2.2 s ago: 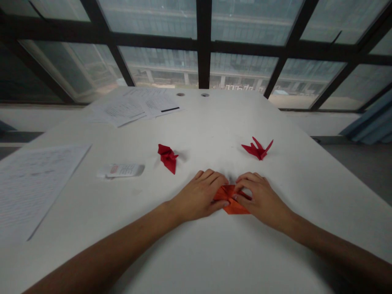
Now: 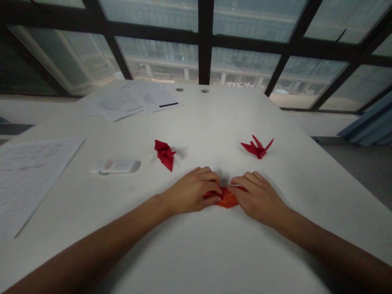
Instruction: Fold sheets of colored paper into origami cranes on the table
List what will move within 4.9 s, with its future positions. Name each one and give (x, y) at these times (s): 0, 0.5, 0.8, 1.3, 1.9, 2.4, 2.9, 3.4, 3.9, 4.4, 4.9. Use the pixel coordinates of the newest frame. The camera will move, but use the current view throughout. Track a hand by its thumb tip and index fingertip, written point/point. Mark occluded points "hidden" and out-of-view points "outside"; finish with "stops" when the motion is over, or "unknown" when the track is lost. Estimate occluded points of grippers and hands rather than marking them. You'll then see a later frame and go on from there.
left hand: (221, 200)/(222, 198) (222, 200)/(220, 202) (221, 200)/(226, 197) (223, 204)/(220, 201) (223, 197)/(221, 199) (221, 196)/(221, 198) (222, 202)/(223, 199) (210, 197)/(223, 197) (214, 205)/(221, 199) (215, 201)/(220, 197) (215, 197)/(217, 198)
right hand: (237, 190)/(229, 193) (235, 196)/(225, 198) (242, 193)/(242, 201) (232, 205)/(228, 203) (232, 200)/(232, 202) (237, 199)/(229, 201) (238, 201)/(228, 205) (239, 202)/(228, 205) (233, 204)/(228, 201) (230, 201)/(228, 199) (229, 201)/(227, 198)

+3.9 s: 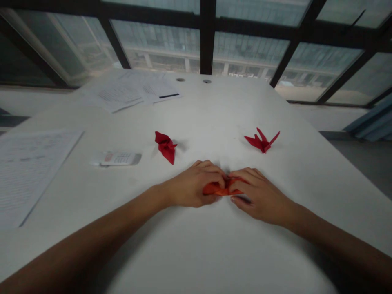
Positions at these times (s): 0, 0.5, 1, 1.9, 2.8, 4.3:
orange origami paper: (224, 187) (226, 187) (225, 187) (225, 189) (236, 181) (232, 184)
left hand: (217, 199)/(223, 194) (217, 196)/(223, 192) (217, 192)/(219, 192) (219, 194)/(220, 192) (243, 193)/(236, 188) (227, 180)/(233, 170)
right hand: (235, 199)/(231, 196) (233, 196)/(230, 194) (231, 196)/(229, 193) (232, 191)/(229, 193) (236, 182)/(238, 185) (240, 181)/(235, 173)

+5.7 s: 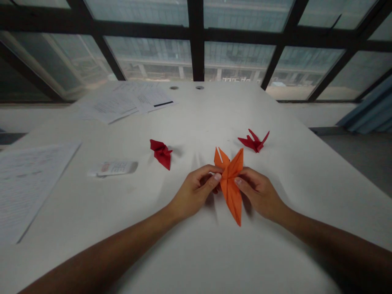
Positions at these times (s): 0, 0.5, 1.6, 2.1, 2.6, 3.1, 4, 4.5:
orange origami paper: (230, 181) (231, 185) (226, 180) (228, 172) stops
left hand: (222, 176)/(226, 177) (230, 187)/(227, 184) (220, 180)/(215, 167) (225, 188)/(226, 173) (229, 196)/(228, 180) (227, 187)/(220, 166) (230, 189)/(225, 185) (229, 186)/(225, 185)
right hand: (235, 180)/(229, 179) (234, 182)/(233, 184) (234, 186)/(231, 182) (238, 183)/(234, 178) (240, 190)/(232, 189) (236, 187)/(238, 170) (232, 186)/(236, 185) (232, 188)/(234, 184)

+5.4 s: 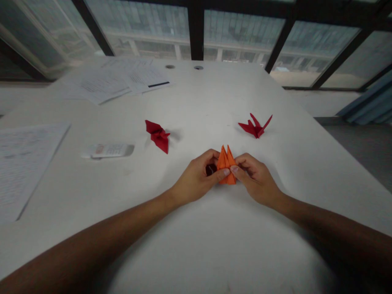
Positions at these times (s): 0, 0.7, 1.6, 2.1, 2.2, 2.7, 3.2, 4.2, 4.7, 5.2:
orange origami paper: (227, 166) (228, 172) (225, 164) (228, 159) (227, 158) (228, 155) (227, 158) (226, 168) (228, 172) (230, 168)
left hand: (232, 171)/(226, 165) (232, 179)/(227, 175) (229, 169)/(225, 159) (229, 165)/(221, 154) (228, 163)/(221, 154) (218, 152)/(223, 151) (221, 167)/(221, 153) (228, 169)/(221, 152) (225, 172)/(223, 160) (225, 174)/(225, 171)
right hand: (232, 169)/(232, 171) (237, 165)/(232, 151) (237, 161)/(237, 149) (230, 167)/(229, 155) (232, 163)/(231, 154) (234, 161)/(235, 161) (232, 162)/(233, 161) (231, 171)/(234, 146) (233, 170)/(235, 162) (233, 172)/(229, 166)

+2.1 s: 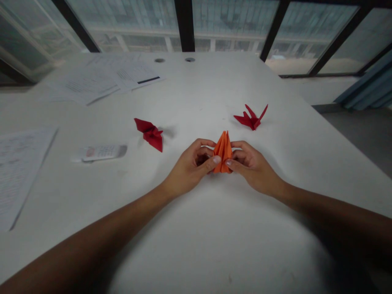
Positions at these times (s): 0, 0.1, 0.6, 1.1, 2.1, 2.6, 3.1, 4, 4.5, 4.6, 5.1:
orange origami paper: (223, 154) (222, 153) (223, 149) (223, 153) (222, 163) (224, 167) (226, 162) (216, 161) (220, 153) (220, 153) (220, 157)
left hand: (224, 159)/(216, 149) (223, 157)/(216, 149) (212, 147)/(218, 145) (217, 162)/(216, 148) (224, 163)/(216, 146) (221, 167)/(218, 155) (221, 169)/(221, 166) (219, 158)/(207, 139) (225, 167)/(219, 144) (226, 165)/(219, 144) (226, 169)/(219, 157)
right hand: (226, 162)/(225, 149) (228, 157)/(226, 148) (230, 155)/(231, 155) (228, 156)/(228, 155) (227, 165)/(229, 139) (229, 165)/(231, 156) (229, 166)/(225, 160) (227, 168)/(220, 161) (227, 165)/(228, 153) (227, 163)/(227, 151) (228, 163)/(232, 160)

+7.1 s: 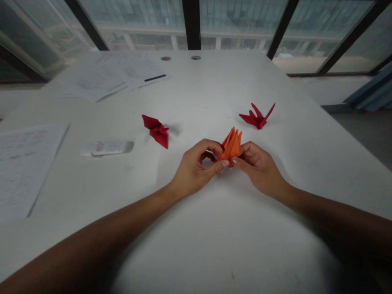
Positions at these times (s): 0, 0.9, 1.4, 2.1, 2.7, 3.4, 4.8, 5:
orange origami paper: (231, 148) (233, 150) (234, 150) (237, 154) (235, 156) stops
left hand: (229, 164)/(222, 156) (228, 164)/(223, 156) (230, 164)/(223, 155) (227, 165)/(233, 157) (227, 166)/(226, 166) (233, 171)/(227, 167) (225, 165)/(234, 161) (223, 163)/(238, 158)
right hand: (233, 160)/(237, 158) (231, 162)/(231, 153) (232, 162)/(231, 153) (231, 164)/(231, 154) (228, 168)/(230, 158) (227, 170)/(231, 159) (230, 164)/(232, 159) (230, 162)/(233, 158)

